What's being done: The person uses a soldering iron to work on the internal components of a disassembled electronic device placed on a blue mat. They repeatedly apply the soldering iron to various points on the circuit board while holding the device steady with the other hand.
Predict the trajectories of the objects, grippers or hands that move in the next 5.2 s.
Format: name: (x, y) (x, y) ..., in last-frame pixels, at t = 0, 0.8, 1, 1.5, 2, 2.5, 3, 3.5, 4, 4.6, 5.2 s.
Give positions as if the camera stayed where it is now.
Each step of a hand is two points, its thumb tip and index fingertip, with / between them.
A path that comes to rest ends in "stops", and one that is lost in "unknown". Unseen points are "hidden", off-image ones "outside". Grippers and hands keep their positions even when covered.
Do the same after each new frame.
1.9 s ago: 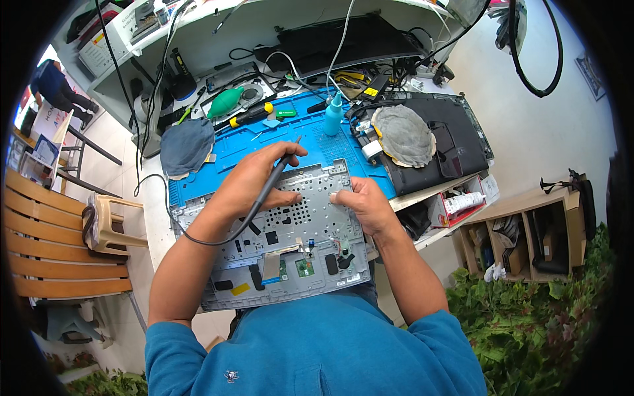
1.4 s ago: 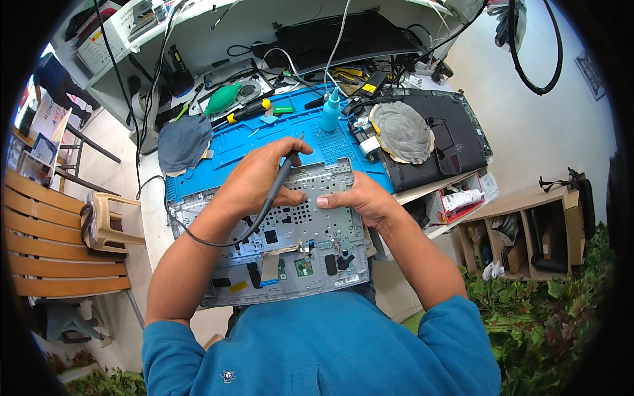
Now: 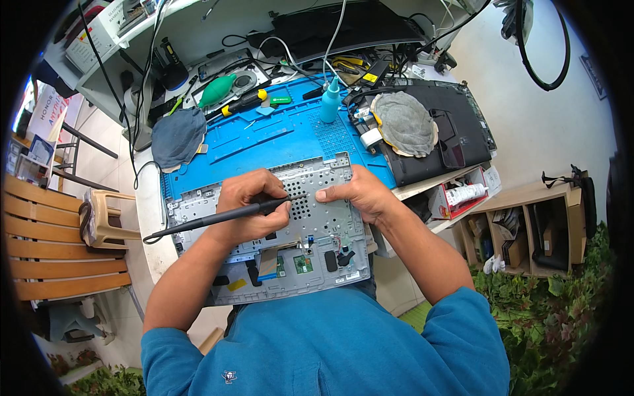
black corded soldering iron: (248, 210) (248, 209) (248, 209) (248, 207) (247, 207) (245, 202) (292, 215) (272, 178) (295, 172) (300, 162) (296, 160)
left hand: (287, 206)/(277, 199) (288, 204)/(280, 199) (288, 204)/(280, 199) (288, 205)/(280, 198) (288, 205)/(280, 197) (287, 198)/(283, 187) (307, 212)/(319, 199) (300, 181)/(296, 152) (309, 188)/(309, 153) (316, 180)/(318, 146) (316, 180)/(315, 145)
right hand: (319, 198)/(311, 181) (320, 198)/(311, 182) (319, 199)/(312, 181) (319, 199)/(311, 181) (319, 198)/(312, 182) (319, 197)/(311, 180) (320, 197)/(310, 182) (319, 198)/(311, 179) (319, 198)/(312, 181) (325, 193)/(319, 174) (339, 182)/(334, 172)

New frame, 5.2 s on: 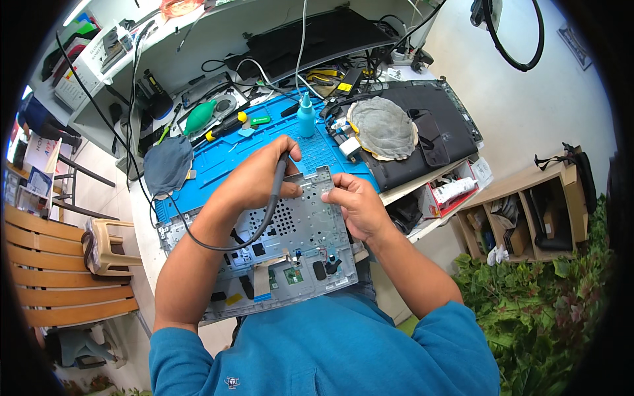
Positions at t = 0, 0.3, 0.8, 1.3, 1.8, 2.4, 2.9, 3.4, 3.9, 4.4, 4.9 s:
black corded soldering iron: (278, 177) (278, 175) (278, 177) (283, 174) (225, 175) (259, 207) (260, 207) (259, 208) (260, 207) (289, 189) (284, 185)
left hand: (299, 194)/(295, 161) (299, 195)/(294, 161) (299, 195)/(295, 161) (303, 188)/(300, 157) (270, 152)/(287, 150) (300, 200)/(291, 195) (301, 200)/(293, 195) (302, 200)/(294, 196) (301, 199)/(294, 193) (320, 185)/(317, 159) (314, 190)/(308, 162)

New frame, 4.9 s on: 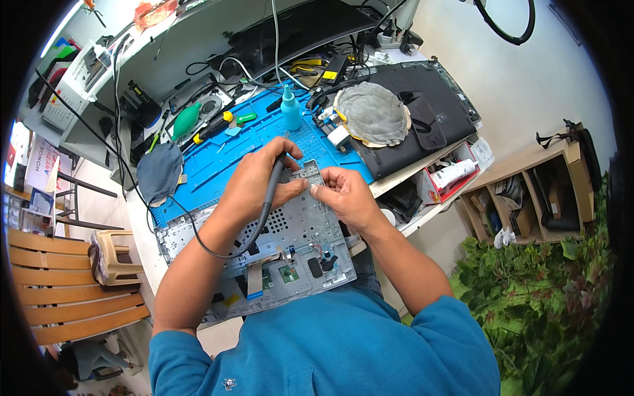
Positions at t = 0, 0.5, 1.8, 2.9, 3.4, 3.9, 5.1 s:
black corded soldering iron: (273, 182) (273, 181) (263, 177) (249, 209) (251, 209) (251, 209) (255, 178)
left hand: (304, 184)/(296, 156) (303, 186)/(297, 159) (298, 184)/(288, 156) (285, 207)/(282, 199) (288, 207)/(285, 200) (288, 207)/(285, 200) (295, 180)/(286, 141)
right hand: (310, 188)/(306, 185) (310, 188)/(306, 186) (312, 201)/(308, 199) stops

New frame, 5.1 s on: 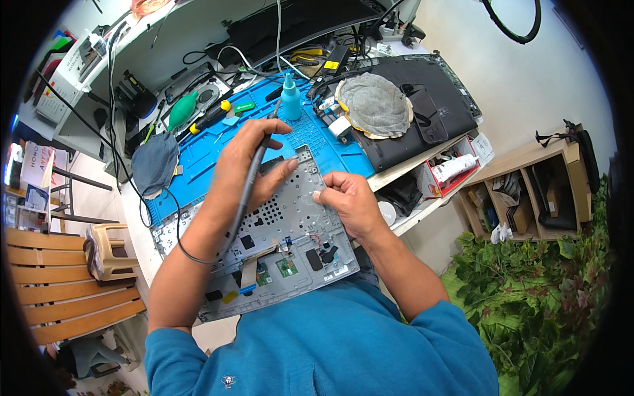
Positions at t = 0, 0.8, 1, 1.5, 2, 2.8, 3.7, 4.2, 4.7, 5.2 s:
black corded soldering iron: (255, 168) (246, 171) (246, 171) (249, 174) (251, 175) (233, 225) (239, 232) stops
left hand: (296, 171)/(287, 131) (281, 181)/(282, 141) (282, 180)/(282, 140) (285, 180)/(285, 140) (285, 178)/(286, 139) (270, 220)/(267, 209) (280, 224)/(272, 216) stops
right hand: (315, 194)/(309, 191) (315, 195)/(309, 190) (310, 196)/(307, 190) (307, 204)/(300, 191) (306, 209)/(299, 186) stops

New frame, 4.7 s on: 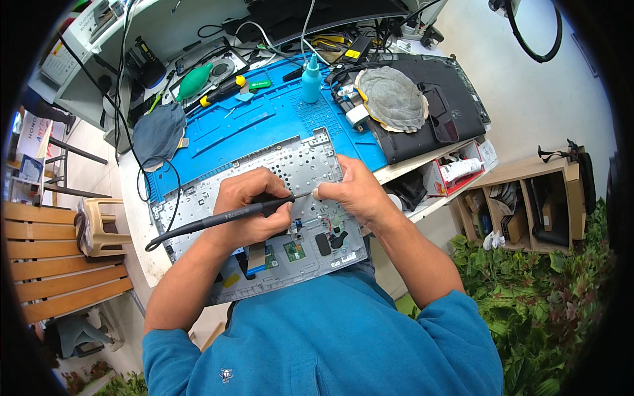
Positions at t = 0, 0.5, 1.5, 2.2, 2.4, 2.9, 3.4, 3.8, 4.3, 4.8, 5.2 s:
black corded soldering iron: (246, 210) (244, 210) (276, 215) (262, 170) (263, 170) (263, 170) (229, 196) (245, 212) stops
left hand: (287, 205)/(281, 198) (288, 204)/(280, 198) (299, 210)/(309, 187) (300, 191)/(282, 122) (301, 194)/(284, 121) (301, 195)/(284, 120) (279, 192)/(289, 175) (292, 214)/(286, 203) (295, 215)/(288, 207) stops
right hand: (316, 192)/(306, 169) (317, 190)/(307, 169) (317, 191)/(305, 171) (318, 193)/(307, 171) (319, 195)/(308, 170) (321, 203)/(309, 168) stops

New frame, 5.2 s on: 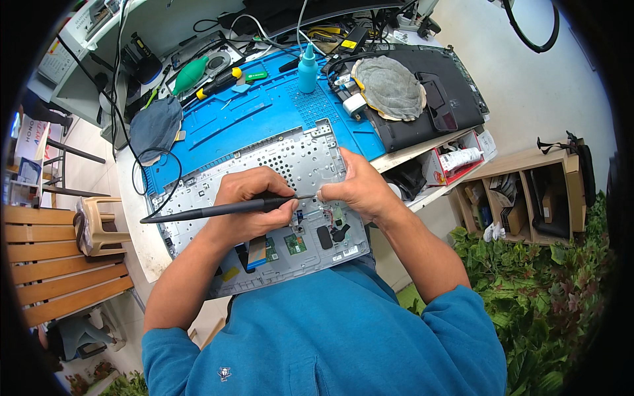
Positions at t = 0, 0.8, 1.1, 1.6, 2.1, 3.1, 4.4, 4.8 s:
black corded soldering iron: (247, 206) (292, 220) (281, 214) (239, 166) (275, 169) (249, 136) (237, 139) (233, 145)
silver laptop keyboard chassis: (261, 208) (263, 208) (264, 209) (264, 208) (263, 207) (249, 188) stops
left hand: (293, 206)/(287, 197) (307, 216)/(323, 199) (301, 209)/(315, 193) (276, 154)/(266, 125) (309, 184)/(291, 127) (286, 150)/(257, 100) (280, 140)/(250, 94) (267, 163)/(245, 112)
right hand: (320, 193)/(310, 161) (321, 192)/(308, 162) (321, 193)/(308, 163) (321, 194)/(309, 162) (323, 193)/(309, 159) (313, 193)/(303, 155) (306, 194)/(302, 155) (307, 193)/(305, 155)

